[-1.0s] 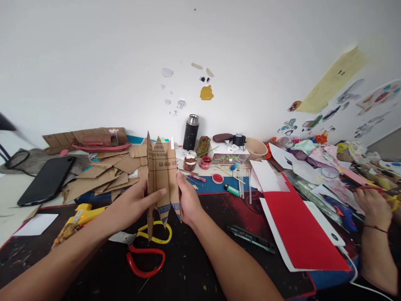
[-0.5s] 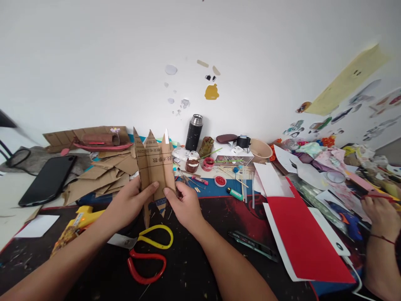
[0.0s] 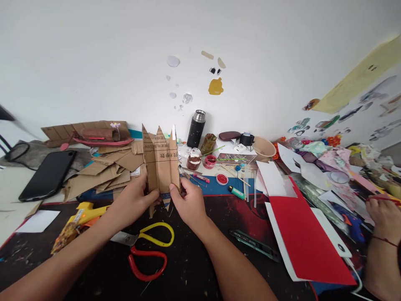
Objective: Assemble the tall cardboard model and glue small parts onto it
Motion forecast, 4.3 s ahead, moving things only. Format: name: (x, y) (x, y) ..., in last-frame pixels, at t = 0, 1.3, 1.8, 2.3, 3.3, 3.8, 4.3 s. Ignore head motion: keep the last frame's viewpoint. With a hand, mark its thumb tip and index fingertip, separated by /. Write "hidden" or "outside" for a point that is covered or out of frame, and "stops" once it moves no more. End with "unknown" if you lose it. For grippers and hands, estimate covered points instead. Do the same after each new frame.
left hand: (162, 190)/(163, 180) (161, 190)/(160, 185) (163, 189)/(161, 187) (163, 188)/(161, 187) (159, 184)/(154, 191) (159, 183)/(153, 190) unknown
right hand: (171, 186)/(179, 195) (169, 189)/(173, 194) (168, 190)/(168, 190) stops

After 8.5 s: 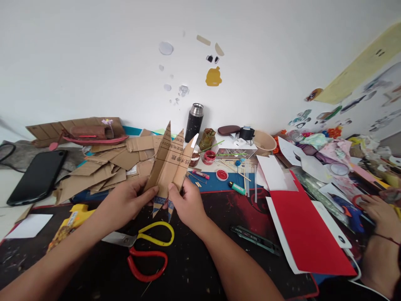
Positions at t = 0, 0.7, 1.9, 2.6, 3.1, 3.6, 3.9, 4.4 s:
brown cardboard cutout with pointed ends: (169, 174) (161, 168) (156, 166) (142, 160) (143, 166) (131, 196) (134, 209) (134, 193)
left hand: (163, 188)/(158, 194) (157, 184)/(151, 189) (156, 183)/(151, 187) (154, 171)/(150, 174) (148, 166)/(140, 172) (122, 181)/(123, 175) (144, 191)/(149, 190) (129, 166)/(120, 169)
right hand: (166, 184)/(167, 185) (164, 188)/(166, 193) (164, 186)/(169, 195) (165, 180)/(167, 187) (173, 174)/(172, 181) (161, 185)/(168, 193) (153, 195)/(164, 204) (183, 170)/(164, 183)

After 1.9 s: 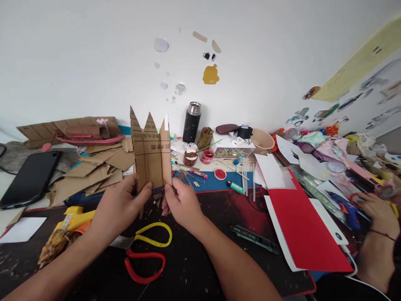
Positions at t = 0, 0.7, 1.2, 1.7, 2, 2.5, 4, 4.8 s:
brown cardboard cutout with pointed ends: (152, 166) (138, 160) (139, 166) (127, 197) (131, 210) (130, 194) (148, 195) (147, 196)
left hand: (152, 183)/(148, 187) (150, 172)/(147, 174) (144, 166)/(137, 172) (116, 182)/(118, 176) (140, 192)/(146, 190) (124, 166)/(115, 170) (139, 173)/(142, 176) (138, 169)/(134, 181)
right hand: (161, 186)/(166, 195) (162, 180)/(164, 187) (169, 174)/(169, 181) (158, 185)/(165, 193) (150, 196)/(162, 204) (181, 170)/(162, 184) (152, 197)/(152, 202) (151, 199)/(150, 201)

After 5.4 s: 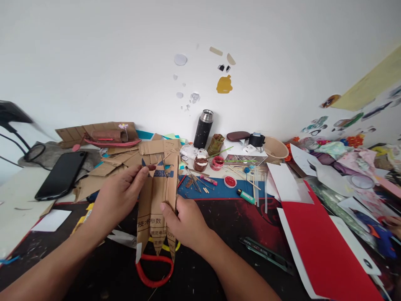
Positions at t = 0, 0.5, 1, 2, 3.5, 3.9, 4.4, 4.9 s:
left hand: (148, 169)/(152, 175) (143, 167)/(150, 171) (157, 176)/(151, 188) (159, 180)/(151, 194) (156, 180)/(148, 192) (155, 182)/(149, 192) (156, 181)/(147, 195) (158, 179)/(149, 192)

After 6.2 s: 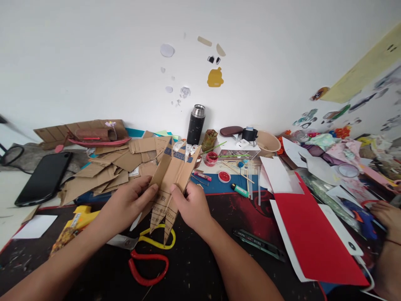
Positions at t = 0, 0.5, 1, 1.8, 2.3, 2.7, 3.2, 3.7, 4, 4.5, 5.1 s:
brown cardboard cutout with pointed ends: (170, 180) (175, 177) (178, 174) (180, 173) (182, 171) (182, 171) (182, 171) (182, 170) (182, 171) (182, 174) (166, 184)
left hand: (161, 186)/(158, 193) (165, 196)/(164, 194) (167, 199)/(163, 197) (170, 199)/(165, 201) (170, 195)/(165, 202) (169, 194)/(163, 204) (168, 196)/(160, 206) (166, 198)/(162, 203) (166, 194)/(156, 202) (165, 192)/(155, 201) (164, 198)/(167, 191)
right hand: (170, 185)/(170, 189) (177, 181)/(175, 187) (180, 178)/(178, 182) (181, 177)/(179, 183) (183, 176)/(182, 182) (184, 175)/(184, 185) (186, 175)/(187, 185) (184, 175)/(185, 186) (184, 176)/(185, 186) (181, 177)/(179, 185) (171, 186)/(171, 191)

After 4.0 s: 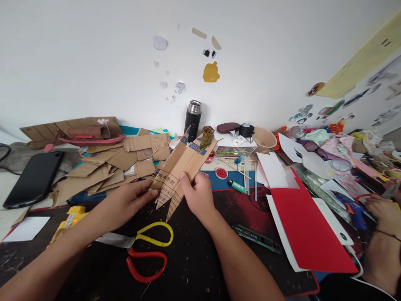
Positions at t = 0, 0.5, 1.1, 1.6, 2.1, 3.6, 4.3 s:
brown cardboard cutout with pointed ends: (179, 168) (179, 172) (162, 182) (154, 198) (159, 209) (165, 217) (165, 220)
left hand: (163, 192)/(152, 200) (162, 190)/(152, 199) (161, 196)/(164, 188) (155, 193)/(161, 184) (155, 204)/(158, 194) (160, 211)/(165, 209) (162, 211)/(169, 207)
right hand: (180, 173)/(182, 183) (178, 175)/(176, 182) (168, 184)/(168, 189) (166, 181)/(170, 189) (172, 180)/(174, 188) (185, 168)/(179, 180) (189, 166)/(179, 178)

